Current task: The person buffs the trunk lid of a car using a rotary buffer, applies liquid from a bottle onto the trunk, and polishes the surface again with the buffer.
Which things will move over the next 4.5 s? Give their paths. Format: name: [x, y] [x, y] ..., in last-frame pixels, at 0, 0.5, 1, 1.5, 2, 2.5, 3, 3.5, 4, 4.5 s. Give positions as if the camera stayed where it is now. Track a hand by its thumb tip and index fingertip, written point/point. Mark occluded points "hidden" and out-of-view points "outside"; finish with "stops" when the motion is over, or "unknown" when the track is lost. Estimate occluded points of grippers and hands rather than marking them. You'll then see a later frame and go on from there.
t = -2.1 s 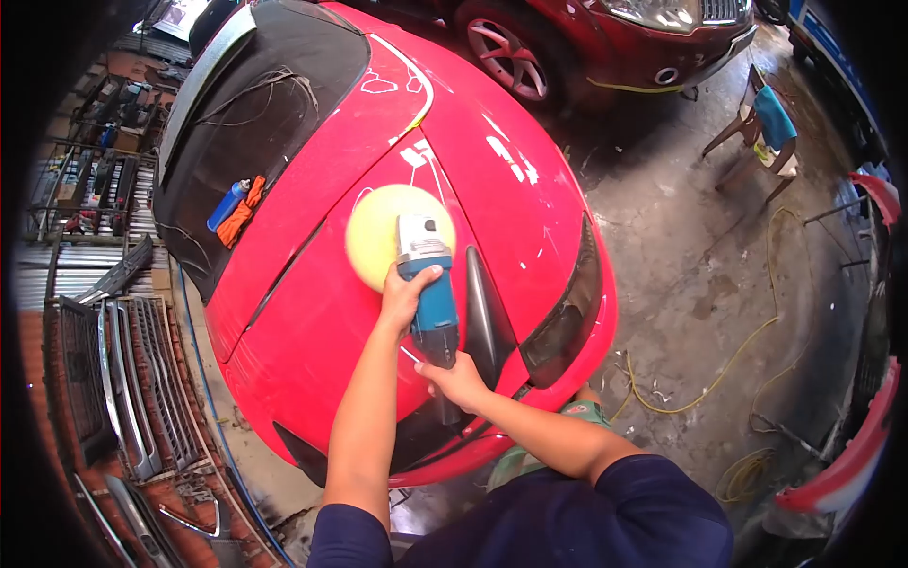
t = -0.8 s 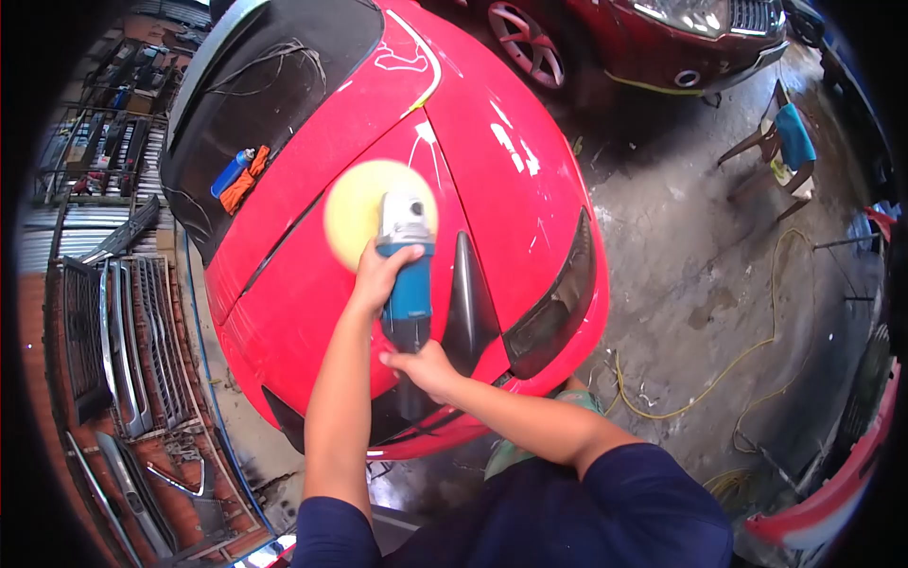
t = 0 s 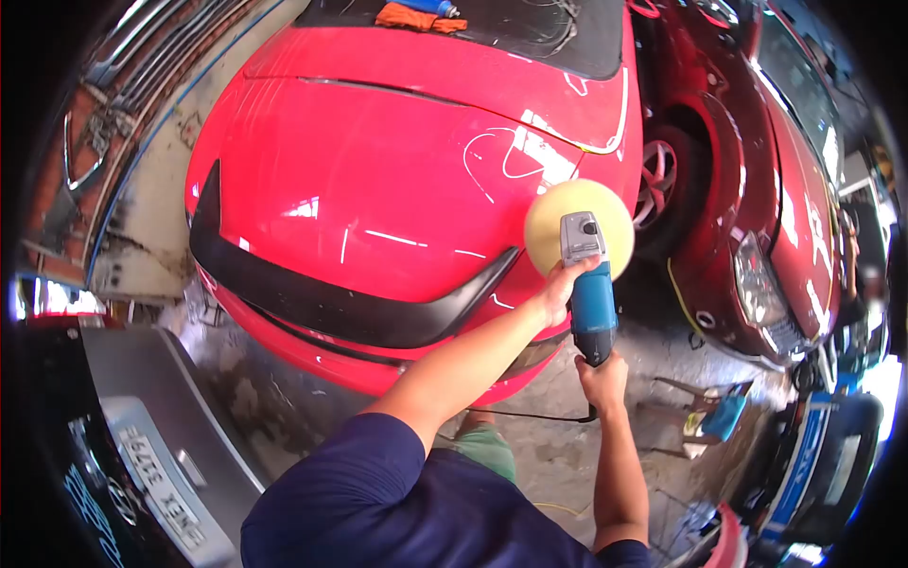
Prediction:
teal rotary buffer with yellow foam pad: [586, 270] [582, 255] [598, 239] [602, 225] [589, 216] [607, 178] [563, 191] [518, 170] [518, 155] [521, 170]
left hand: [595, 257]/[597, 260] [572, 244]/[586, 241] [584, 230]/[600, 225] [583, 217]/[592, 211] [574, 217]/[587, 203] [599, 167]/[601, 167] [556, 179]/[558, 181] [517, 150]/[516, 159] [514, 140]/[505, 146] [517, 157]/[506, 163]
right hand: [579, 360]/[592, 354] [627, 322]/[638, 312] [646, 297]/[658, 285] [647, 278]/[661, 265] [645, 258]/[656, 235] [650, 233]/[664, 228] [615, 245]/[624, 233] [563, 228]/[574, 228] [568, 200]/[582, 209] [576, 213]/[580, 233]

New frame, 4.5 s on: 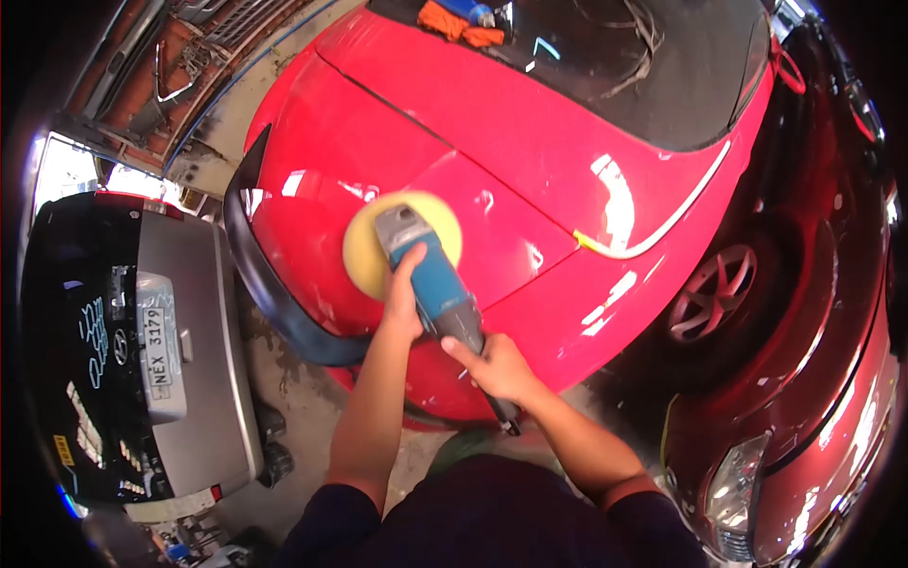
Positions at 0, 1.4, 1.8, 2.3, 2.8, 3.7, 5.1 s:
teal rotary buffer with yellow foam pad: [420, 264] [398, 237] [367, 268] [521, 299] [511, 291] [542, 317] [511, 296]
left hand: [422, 247]/[427, 243] [402, 214]/[417, 226] [360, 256]/[384, 259] [535, 311]/[529, 279] [528, 302]/[517, 268] [562, 284]/[557, 302] [517, 287]/[520, 296]
right hand: [445, 342]/[467, 358] [368, 311]/[375, 325] [342, 346]/[363, 354] [434, 354]/[437, 357] [429, 357]/[435, 355] [470, 390]/[464, 387] [426, 374]/[435, 371]

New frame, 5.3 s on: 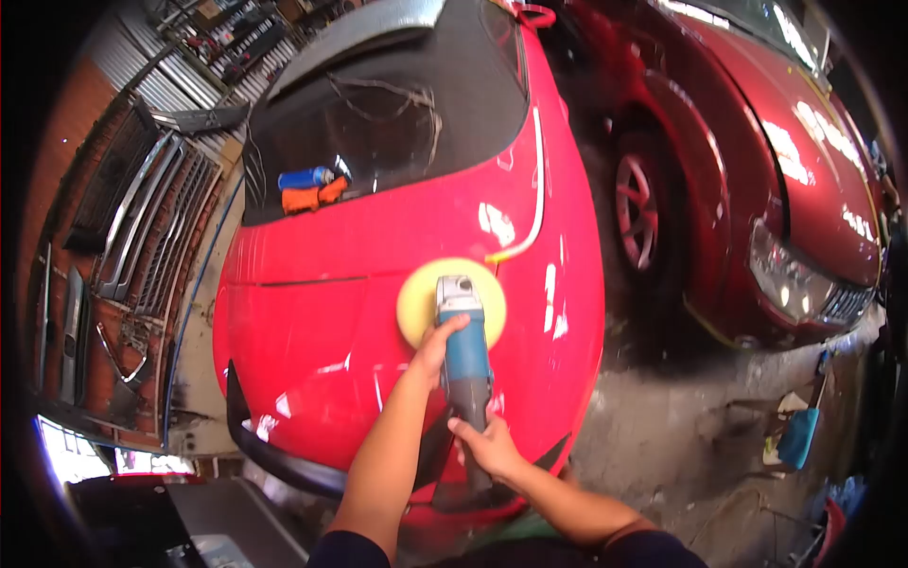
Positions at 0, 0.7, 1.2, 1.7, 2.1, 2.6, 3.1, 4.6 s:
teal rotary buffer with yellow foam pad: [461, 327] [434, 399] [468, 329] [443, 409] [454, 390] [455, 376] [449, 385] [458, 374]
left hand: [465, 318]/[472, 322] [443, 398]/[436, 384] [483, 323]/[464, 311] [458, 413]/[439, 395] [470, 395]/[449, 375] [469, 378]/[449, 357] [465, 387]/[443, 365] [473, 375]/[452, 357]
right hand: [449, 422]/[458, 425] [436, 494]/[443, 490] [442, 423]/[449, 419] [428, 496]/[436, 495] [435, 476]/[445, 477] [435, 465]/[444, 462] [440, 474]/[444, 467] [448, 467]/[454, 460]

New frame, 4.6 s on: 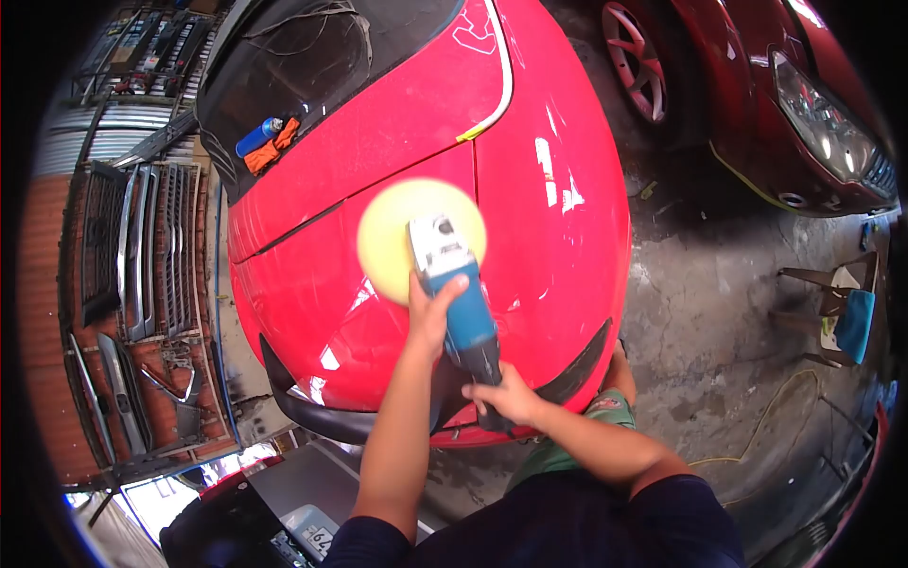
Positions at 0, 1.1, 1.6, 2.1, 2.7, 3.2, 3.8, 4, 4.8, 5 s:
teal rotary buffer with yellow foam pad: [450, 280] [451, 301] [413, 304] [414, 276] [450, 260] [451, 269] [438, 226] [426, 284] [400, 308] [390, 326]
left hand: [463, 278]/[439, 261] [460, 301]/[446, 282] [415, 300]/[424, 289] [380, 286]/[422, 254] [426, 280]/[439, 249] [430, 292]/[442, 256] [411, 238]/[435, 209] [399, 308]/[416, 265] [401, 303]/[413, 291] [388, 319]/[410, 310]
right hand: [463, 392]/[471, 382] [457, 409]/[466, 399] [436, 405]/[449, 391] [510, 353]/[527, 305] [558, 262]/[550, 225] [553, 257]/[547, 218] [537, 257]/[544, 218] [525, 301]/[531, 259] [451, 392]/[472, 381] [440, 407]/[464, 395]

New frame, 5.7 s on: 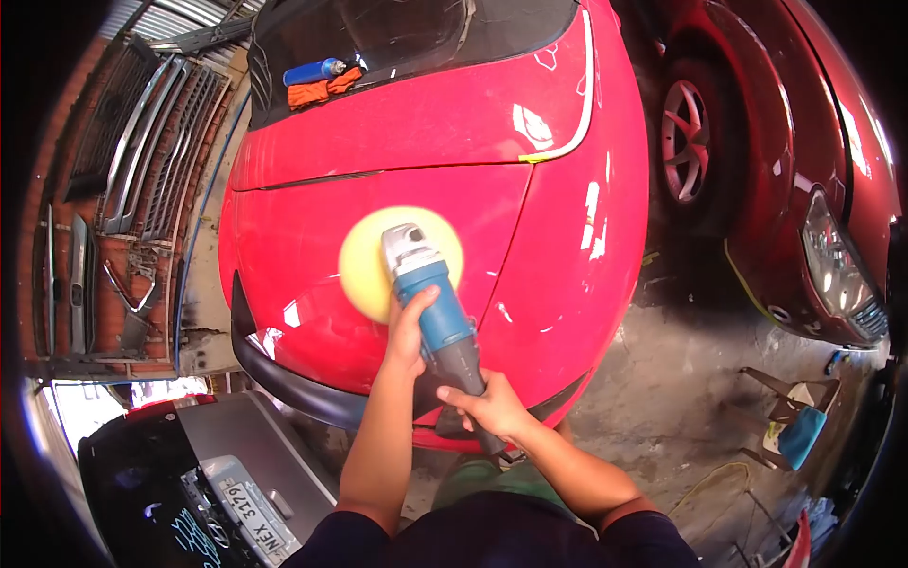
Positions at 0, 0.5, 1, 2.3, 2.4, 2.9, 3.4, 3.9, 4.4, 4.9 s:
teal rotary buffer with yellow foam pad: [421, 287] [400, 246] [334, 314] [310, 284] [314, 271] [424, 247] [364, 275] [379, 303] [362, 318] [358, 312]
left hand: [438, 288]/[441, 276] [413, 245]/[429, 234] [322, 298]/[357, 311] [309, 288]/[339, 294] [308, 271]/[341, 277] [432, 233]/[455, 244] [358, 275]/[387, 286] [377, 305]/[398, 313] [355, 325]/[380, 329] [356, 314]/[377, 314]
right hand: [441, 388]/[456, 390] [384, 337]/[399, 349] [308, 390]/[333, 385] [294, 353]/[304, 360] [295, 342]/[307, 348] [377, 298]/[378, 313] [321, 336]/[327, 342] [332, 354]/[336, 360] [316, 370]/[324, 374] [313, 365]/[318, 368]

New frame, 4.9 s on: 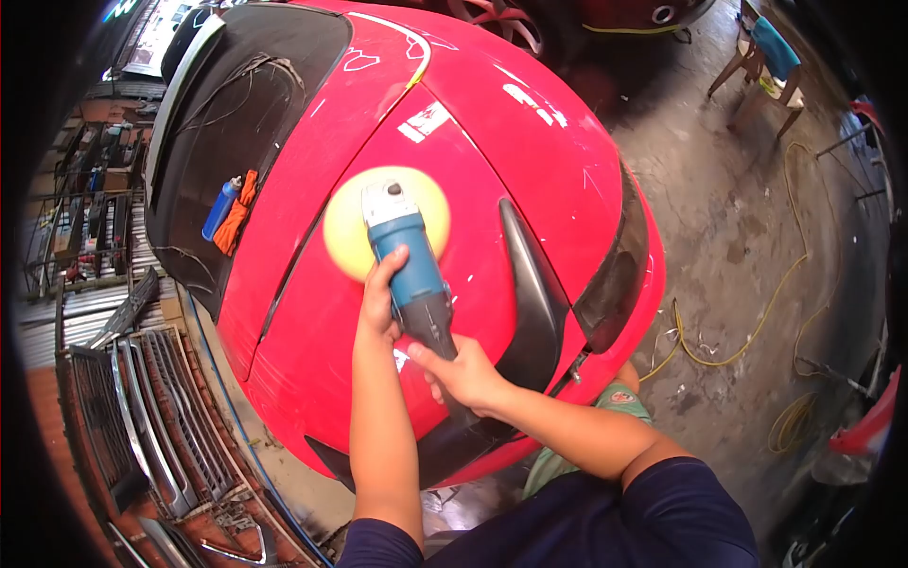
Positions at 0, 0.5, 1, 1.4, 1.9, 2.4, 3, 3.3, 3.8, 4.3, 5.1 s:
teal rotary buffer with yellow foam pad: [402, 247] [446, 191] [451, 295] [458, 266] [481, 238] [449, 272] [420, 283] [472, 243] [482, 232] [449, 258] [461, 231]
left hand: [401, 248]/[424, 249] [448, 189]/[463, 206] [458, 315]/[459, 297] [472, 284]/[463, 265] [499, 253]/[482, 236] [467, 288]/[454, 270] [434, 295]/[428, 280] [490, 257]/[474, 241] [502, 249]/[483, 231] [471, 270]/[450, 254] [480, 243]/[464, 230]
right hand: [411, 347]/[423, 359] [437, 290]/[446, 307] [441, 405]/[452, 411] [443, 376]/[452, 381] [463, 349]/[468, 355] [441, 381]/[451, 387] [422, 388]/[434, 392] [453, 351]/[459, 358] [462, 342]/[466, 347] [451, 367]/[456, 375] [451, 339]/[459, 350]

